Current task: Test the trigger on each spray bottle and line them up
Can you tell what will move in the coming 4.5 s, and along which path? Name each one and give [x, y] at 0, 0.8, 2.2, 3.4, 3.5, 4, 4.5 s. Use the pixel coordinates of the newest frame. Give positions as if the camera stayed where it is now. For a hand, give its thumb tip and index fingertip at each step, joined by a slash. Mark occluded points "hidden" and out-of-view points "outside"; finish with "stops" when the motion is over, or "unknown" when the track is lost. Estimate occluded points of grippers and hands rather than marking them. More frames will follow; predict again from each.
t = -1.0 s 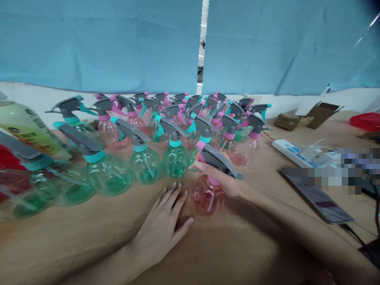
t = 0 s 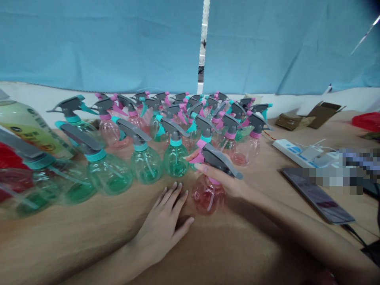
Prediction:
right hand: [198, 167]/[195, 163] [197, 168]/[193, 162] [198, 166]/[196, 162] [197, 167]/[194, 160] [197, 167]/[194, 160] [197, 166]/[193, 163] [199, 165]/[198, 172]

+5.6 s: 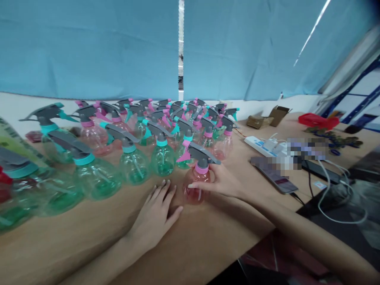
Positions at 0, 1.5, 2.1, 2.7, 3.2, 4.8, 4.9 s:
pink spray bottle: [199, 177] [242, 137] [242, 141] stops
left hand: [181, 207]/[177, 188] [238, 178]/[237, 168] [238, 177]/[242, 172] [219, 252]/[229, 234] [166, 266]/[184, 243] outside outside
right hand: [193, 188]/[191, 170] [238, 135]/[241, 133] [250, 143]/[250, 146] [76, 223]/[98, 213] [35, 259]/[59, 245] [7, 263]/[15, 252] [14, 269]/[31, 252]

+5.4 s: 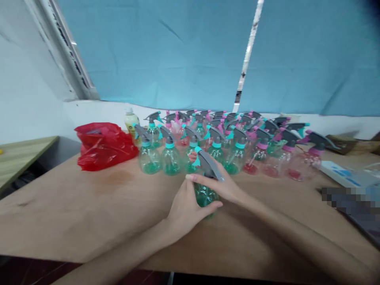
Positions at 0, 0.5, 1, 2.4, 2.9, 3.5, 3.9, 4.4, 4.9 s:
green spray bottle: [207, 188] [238, 184] [236, 176] stops
left hand: [218, 202]/[201, 177] [248, 207]/[234, 174] [230, 208]/[222, 179] [231, 207]/[224, 183] stops
right hand: [190, 179]/[190, 156] [232, 160]/[229, 156] [228, 157]/[225, 157] [231, 158]/[226, 157] [230, 159]/[226, 157] [230, 159]/[224, 155] [231, 160]/[225, 155] [231, 160]/[226, 158] [231, 157]/[229, 162]

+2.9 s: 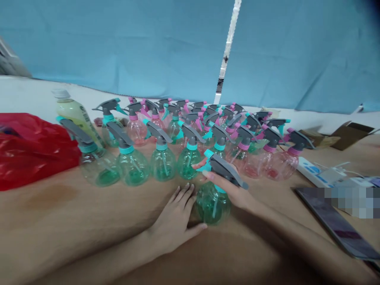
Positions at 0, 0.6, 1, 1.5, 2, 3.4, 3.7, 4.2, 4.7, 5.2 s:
right hand: [204, 175]/[199, 170] [205, 174]/[198, 167] [205, 175]/[198, 167] [205, 176]/[200, 171] [206, 172]/[204, 177] [207, 174]/[201, 169] [207, 174]/[201, 170] [208, 174]/[202, 170] [207, 174]/[202, 171] [207, 172]/[207, 177]

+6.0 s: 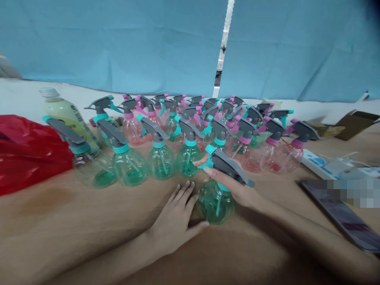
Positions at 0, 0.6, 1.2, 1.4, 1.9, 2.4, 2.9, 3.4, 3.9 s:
right hand: [207, 171]/[202, 168] [207, 171]/[202, 168] [206, 170]/[201, 167] [207, 171]/[202, 167] [207, 171]/[202, 167] [207, 172]/[202, 167] [208, 168]/[208, 174] [207, 172]/[201, 168] [207, 172]/[201, 168]

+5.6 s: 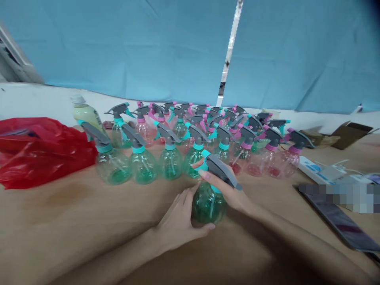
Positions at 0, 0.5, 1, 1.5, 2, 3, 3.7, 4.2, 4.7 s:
green spray bottle: [211, 198] [152, 220] [67, 223] [66, 175] [71, 169] [73, 163] stops
green spray bottle: [111, 160] [111, 160] [111, 160] [108, 167] [107, 170] [172, 215] [212, 196] [213, 187] [215, 187]
left hand: [208, 223]/[203, 184] [171, 239]/[160, 197] [75, 233]/[62, 207] [74, 184]/[61, 169] [78, 177]/[67, 162] [180, 239]/[172, 198] [218, 224]/[209, 180] [198, 213]/[197, 184] [199, 207]/[197, 187]
right hand: [201, 174]/[199, 171] [128, 203]/[130, 188] [32, 252]/[51, 191] [78, 147]/[101, 128] [78, 147]/[89, 133] [169, 240]/[168, 201] [208, 175]/[204, 171] [205, 162]/[202, 164] [210, 161]/[207, 169]

